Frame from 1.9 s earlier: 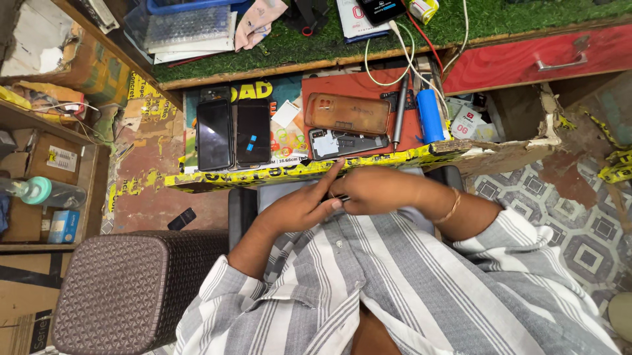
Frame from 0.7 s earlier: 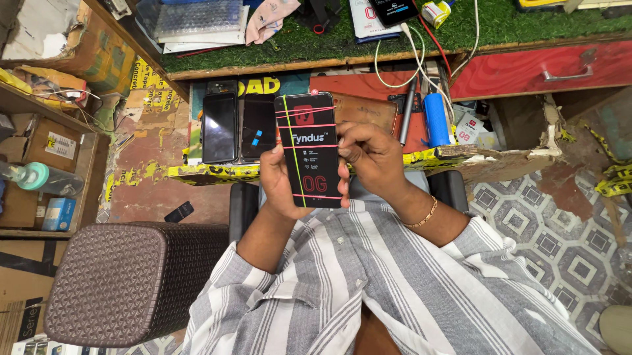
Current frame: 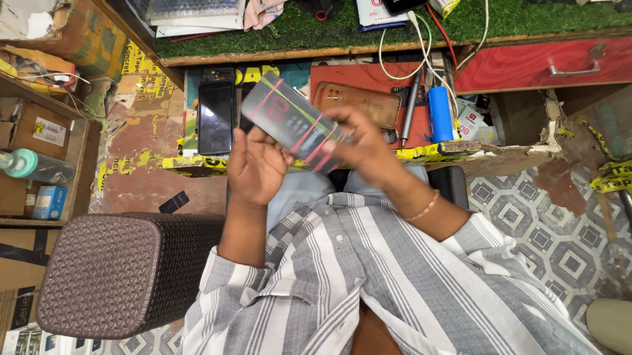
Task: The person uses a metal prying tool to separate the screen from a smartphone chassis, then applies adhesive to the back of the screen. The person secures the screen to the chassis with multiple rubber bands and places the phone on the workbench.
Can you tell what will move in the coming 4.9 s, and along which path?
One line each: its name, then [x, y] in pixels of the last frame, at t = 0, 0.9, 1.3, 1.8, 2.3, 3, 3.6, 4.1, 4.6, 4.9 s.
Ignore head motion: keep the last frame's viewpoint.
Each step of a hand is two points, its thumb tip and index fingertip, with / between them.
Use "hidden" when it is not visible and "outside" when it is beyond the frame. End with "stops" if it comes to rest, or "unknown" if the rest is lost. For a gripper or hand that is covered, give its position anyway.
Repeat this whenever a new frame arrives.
smartphone with Fyndus screen film and rubber bands: [291, 122] [249, 140] [275, 125] [287, 150] [324, 172] [344, 170] [233, 144] [269, 134] [276, 147] [302, 152]
yellow-green rubber band: hidden hidden [305, 128] [353, 151] [329, 175] [338, 168] [224, 130] [263, 121] [273, 131] [304, 138]
yellow-green rubber band: hidden hidden hidden hidden hidden hidden hidden [297, 136] [332, 167] [326, 142]
left hand: [234, 128]/[278, 119] [214, 144]/[260, 123] [241, 128]/[294, 118] [249, 141]/[309, 134] [299, 165]/[336, 174] [323, 186]/[333, 170] [208, 147]/[246, 121] [240, 136]/[286, 124] [244, 134]/[300, 131] [266, 150]/[305, 134]
right hand: [328, 145]/[326, 117] [303, 125]/[302, 121] [312, 126]/[314, 129] [366, 156]/[344, 128] [352, 177]/[340, 157] [344, 194]/[323, 160] [306, 130]/[306, 129] [303, 131]/[305, 137] [362, 143]/[345, 136] [326, 186]/[316, 126]

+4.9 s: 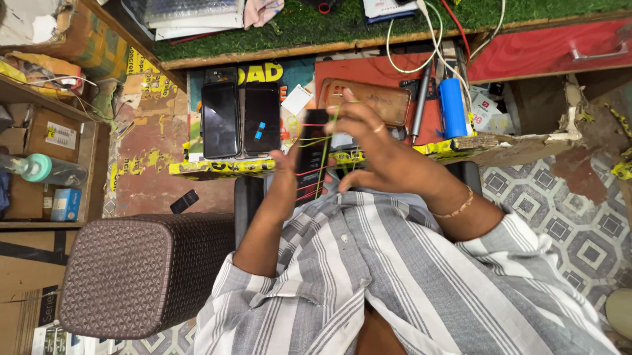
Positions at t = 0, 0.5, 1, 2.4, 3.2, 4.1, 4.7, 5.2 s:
smartphone with Fyndus screen film and rubber bands: [312, 156] [318, 153] [311, 146] [337, 154] [340, 210] stops
yellow-green rubber band: [338, 148] [318, 171] hidden hidden hidden hidden hidden hidden
left hand: [275, 156]/[314, 137] [287, 147]/[322, 130] [274, 146]/[326, 126] [308, 152]/[359, 145] [308, 185]/[314, 160] [307, 179]/[308, 166] [307, 192]/[306, 165] [308, 190]/[303, 164]
right hand: [339, 194]/[327, 132] [373, 168]/[368, 116] [413, 155]/[363, 126] [373, 153]/[374, 145] [365, 177]/[353, 158] [358, 172]/[343, 159] [357, 183]/[341, 157] [356, 184]/[344, 160]

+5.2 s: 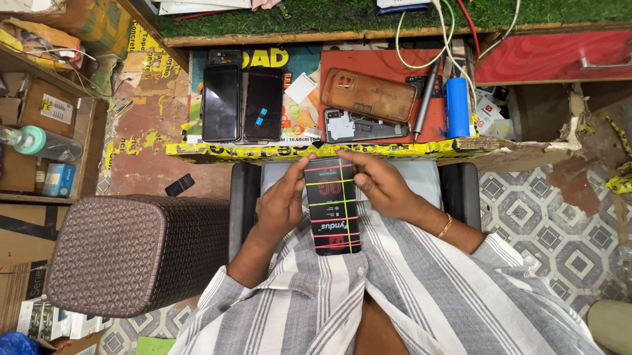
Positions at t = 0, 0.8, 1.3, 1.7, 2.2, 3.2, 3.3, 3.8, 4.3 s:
smartphone with Fyndus screen film and rubber bands: [332, 205] [260, 204] [286, 202] [280, 193] [277, 164] [276, 164] [279, 162] [278, 160] [293, 145]
left hand: [303, 181]/[300, 154] [247, 176]/[239, 162] [277, 186]/[267, 157] [270, 178]/[267, 156] [262, 144]/[270, 136] [270, 142]/[275, 134] [273, 141]/[278, 133] [271, 138]/[277, 130] [304, 127]/[297, 116]
right hand: [352, 177]/[342, 152] [295, 107]/[292, 101] [297, 108]/[295, 103] [300, 112]/[298, 110] [301, 111]/[298, 109] [303, 115]/[300, 109] [303, 116]/[301, 112] [301, 118]/[304, 114] [307, 121]/[306, 115]

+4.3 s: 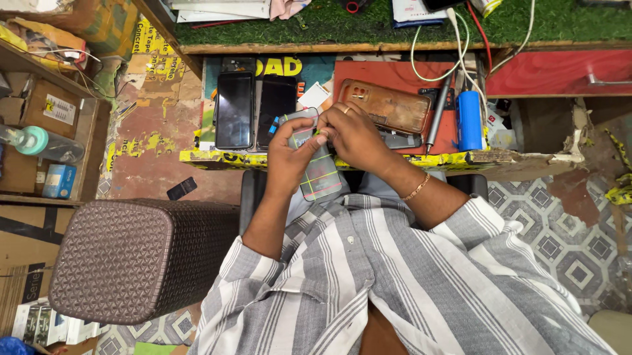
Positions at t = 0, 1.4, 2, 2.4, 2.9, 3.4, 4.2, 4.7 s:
smartphone with Fyndus screen film and rubber bands: [311, 155] [350, 177] [331, 170] [331, 173] [351, 206] [353, 212] [350, 214] [354, 183]
yellow-green rubber band: [320, 132] [362, 153] [344, 167] [341, 170] [361, 206] [363, 211] [362, 213] [362, 181]
left hand: [323, 137]/[316, 127] [355, 157]/[334, 114] [327, 148]/[301, 109] [326, 153]/[302, 121] [347, 185]/[339, 150] [317, 184]/[335, 162] [326, 185]/[332, 168] [326, 151]/[326, 137]
right hand: [326, 132]/[325, 126] [354, 178]/[359, 124] [342, 210]/[330, 160] [358, 195]/[350, 176] [379, 171]/[366, 160] [376, 173]/[368, 161] [366, 180]/[365, 167] [379, 165]/[330, 180]

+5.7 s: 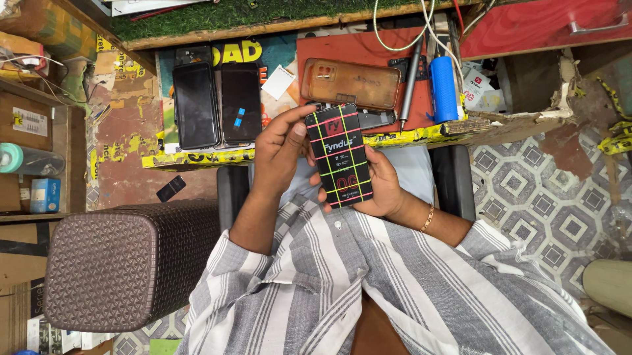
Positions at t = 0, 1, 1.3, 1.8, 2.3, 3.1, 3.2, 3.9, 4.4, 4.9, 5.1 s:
smartphone with Fyndus screen film and rubber bands: [340, 156] [342, 155] [348, 152] [380, 134] [399, 139] [404, 145] [400, 146] [388, 153] [392, 147] [393, 150] [392, 154]
yellow-green rubber band: [351, 154] [354, 154] [359, 151] [391, 135] [409, 137] [414, 143] [410, 144] [399, 151] [403, 144] [404, 148] [402, 151]
small dark SIM tray: hidden hidden hidden hidden hidden hidden hidden hidden [358, 106] [362, 112] [360, 119]
left hand: [302, 126]/[313, 110] [308, 123]/[317, 108] [301, 89]/[305, 76] [349, 96]/[352, 85] [348, 96]/[353, 89] [364, 97]/[376, 78] [372, 104]/[381, 82] [362, 114]/[368, 95] [342, 100]/[347, 85] [342, 123]/[350, 115] [343, 128]/[350, 121]
right hand: [368, 141]/[319, 151] [371, 143]/[325, 155] [376, 142]/[331, 148] [411, 130]/[362, 129] [424, 129]/[385, 130] [424, 134]/[394, 137] [420, 134]/[391, 138] [410, 138]/[378, 146] [415, 132]/[379, 139] [414, 135]/[382, 142] [413, 136]/[381, 147]

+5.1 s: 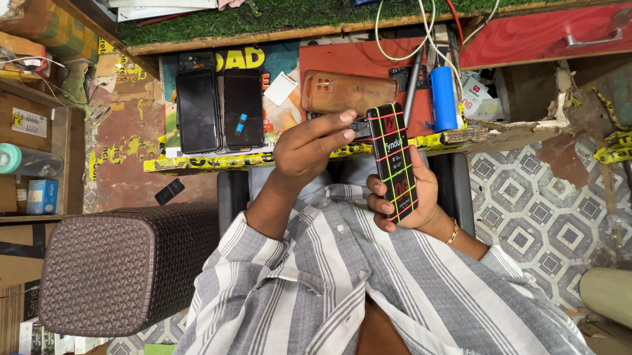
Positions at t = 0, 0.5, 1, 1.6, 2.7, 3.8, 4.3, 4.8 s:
smartphone with Fyndus screen film and rubber bands: [393, 163] [391, 159] [383, 168] [374, 162] [425, 102] [344, 104] [331, 101] [335, 108]
brown translucent phone case: [349, 94] [349, 94] [349, 94] [349, 94] [344, 100] [332, 93] stops
yellow-green rubber band: [403, 160] [402, 156] [394, 164] [385, 159] [437, 103] hidden hidden hidden
left hand: [344, 137]/[351, 130] [344, 140]/[353, 132] [340, 141]/[352, 116] [338, 132]/[335, 123] [303, 71]/[301, 74] [314, 86]/[326, 76] [292, 80]/[314, 73] [307, 97]/[318, 79]
right hand: [414, 146]/[382, 156] [416, 144]/[376, 154] [409, 148]/[364, 167] [404, 146]/[353, 157] [464, 95]/[408, 88] [345, 102]/[344, 74] [343, 142]/[347, 74] [345, 146]/[349, 79]

